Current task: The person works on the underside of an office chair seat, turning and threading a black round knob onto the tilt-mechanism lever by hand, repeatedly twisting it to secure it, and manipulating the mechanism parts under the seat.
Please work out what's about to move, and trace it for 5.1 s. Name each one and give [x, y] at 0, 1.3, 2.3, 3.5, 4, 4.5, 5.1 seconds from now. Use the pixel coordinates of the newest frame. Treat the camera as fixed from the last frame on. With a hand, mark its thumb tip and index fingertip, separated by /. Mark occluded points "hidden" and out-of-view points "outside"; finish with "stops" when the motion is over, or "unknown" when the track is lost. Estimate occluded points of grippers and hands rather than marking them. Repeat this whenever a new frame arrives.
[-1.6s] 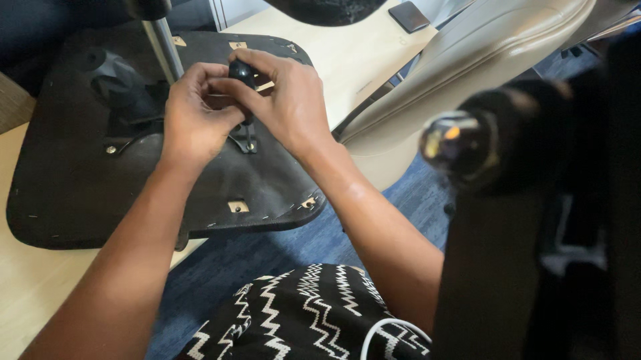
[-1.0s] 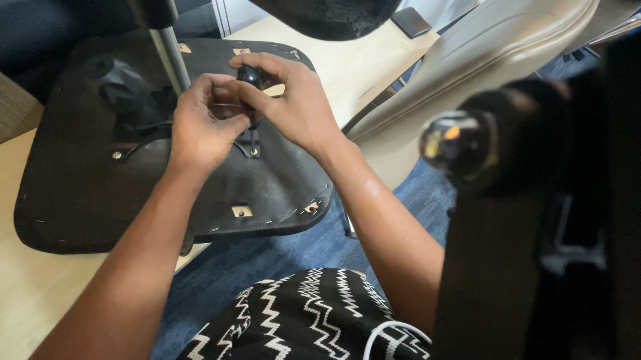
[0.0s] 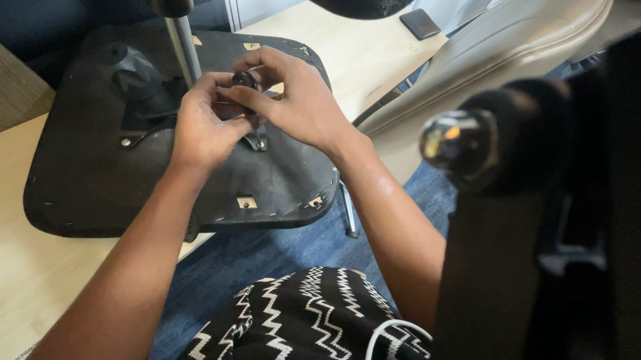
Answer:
black round-handled screwdriver: [245, 87] [249, 81] [262, 85] [248, 82] [252, 85] [247, 87] [256, 85]
right hand: [235, 93]/[239, 71] [245, 87]/[245, 62] [251, 90]/[275, 77] [243, 86]/[242, 59] [249, 93]/[240, 72] [244, 96]/[236, 71] [257, 93]/[244, 68]

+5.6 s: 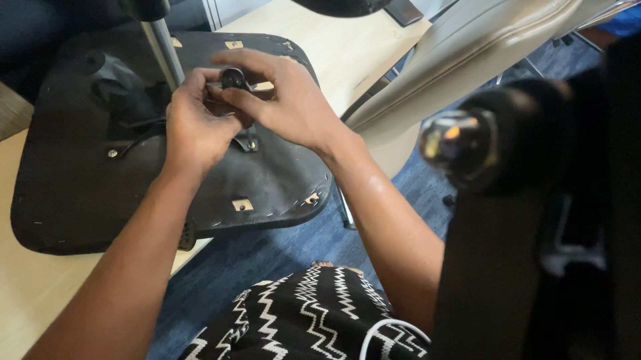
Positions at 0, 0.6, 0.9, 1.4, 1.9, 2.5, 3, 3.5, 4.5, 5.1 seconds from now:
black round-handled screwdriver: [235, 85] [235, 78] [235, 76] [245, 78] [243, 80] [239, 83] [247, 85] [252, 80] [245, 83] [243, 87]
left hand: [248, 114]/[227, 84] [249, 106]/[226, 77] [249, 102]/[225, 78] [257, 108]/[229, 78] [250, 115]/[238, 88] [240, 111]/[236, 92] [247, 116]/[239, 94] [249, 115]/[241, 84] [245, 109]/[230, 81] [243, 115]/[231, 83]
right hand: [227, 93]/[218, 61] [224, 88]/[221, 57] [229, 87]/[221, 51] [233, 85]/[245, 52] [230, 94]/[242, 60] [225, 96]/[241, 70] [230, 88]/[254, 72] [236, 88]/[253, 65] [239, 91]/[236, 61] [229, 101]/[231, 68]

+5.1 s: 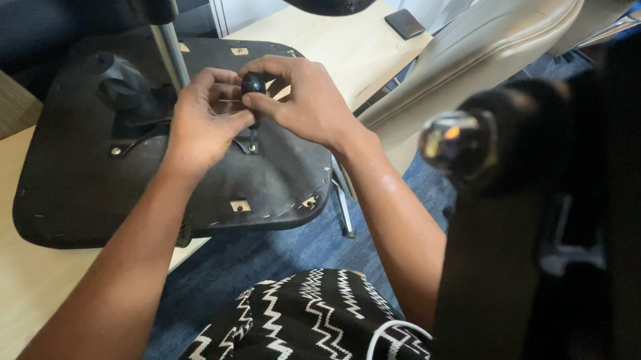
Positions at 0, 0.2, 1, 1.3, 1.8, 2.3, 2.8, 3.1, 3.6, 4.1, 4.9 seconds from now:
left hand: [251, 116]/[240, 85] [249, 116]/[241, 90] [261, 111]/[243, 81] [262, 116]/[248, 91] [262, 117]/[244, 90] [256, 116]/[255, 93] [252, 118]/[245, 92] [252, 117]/[239, 87] [259, 118]/[249, 94] [264, 121]/[247, 97] [263, 122]/[241, 88]
right hand: [240, 100]/[243, 69] [239, 100]/[256, 77] [261, 93]/[257, 65] [249, 98]/[265, 76] [251, 98]/[252, 68] [246, 98]/[244, 69] [246, 100]/[236, 67] [243, 102]/[240, 69] [238, 106]/[265, 83] [241, 111]/[265, 87] [251, 101]/[251, 69]

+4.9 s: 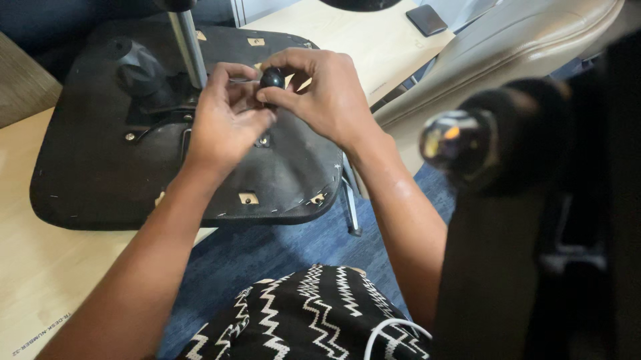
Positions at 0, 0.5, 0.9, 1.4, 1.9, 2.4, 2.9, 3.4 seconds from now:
black round-handled screwdriver: [271, 84] [275, 88] [269, 86] [272, 85] [275, 87] [266, 86] [269, 86] [260, 92]
left hand: [274, 116]/[253, 81] [272, 114]/[264, 91] [270, 113]/[258, 86] [278, 117]/[262, 86] [270, 113]/[258, 86] [266, 113]/[261, 87] [262, 107]/[266, 90] [260, 128]/[262, 111]
right hand: [263, 94]/[264, 62] [253, 98]/[285, 77] [257, 96]/[286, 80] [256, 93]/[272, 71] [266, 97]/[264, 66] [258, 93]/[266, 66] [263, 88]/[271, 63] [258, 92]/[259, 64]

